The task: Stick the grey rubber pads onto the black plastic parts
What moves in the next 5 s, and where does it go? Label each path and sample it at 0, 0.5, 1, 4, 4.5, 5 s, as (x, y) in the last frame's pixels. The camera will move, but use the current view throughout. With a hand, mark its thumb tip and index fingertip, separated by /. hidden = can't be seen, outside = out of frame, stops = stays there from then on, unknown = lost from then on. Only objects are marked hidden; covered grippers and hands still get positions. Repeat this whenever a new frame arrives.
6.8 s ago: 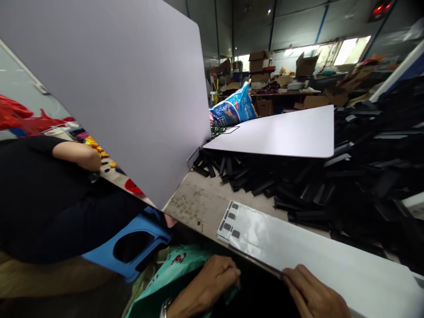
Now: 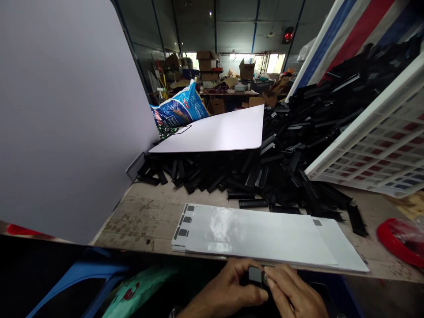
white sheet with rows of grey pads: hidden hidden hidden (230, 219) (246, 232) (235, 230)
left hand: (268, 300)/(270, 287) (238, 279)/(241, 300) (176, 285)/(182, 276) unknown

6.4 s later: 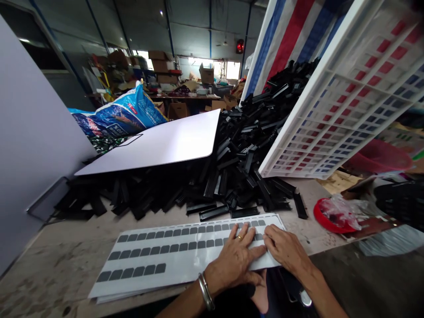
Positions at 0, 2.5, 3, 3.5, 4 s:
black plastic part: hidden (232, 300) (234, 306) (185, 271) (215, 239)
left hand: (266, 292)/(268, 246) outside/(243, 317) outside (232, 276)/(230, 298) (248, 265)/(252, 249)

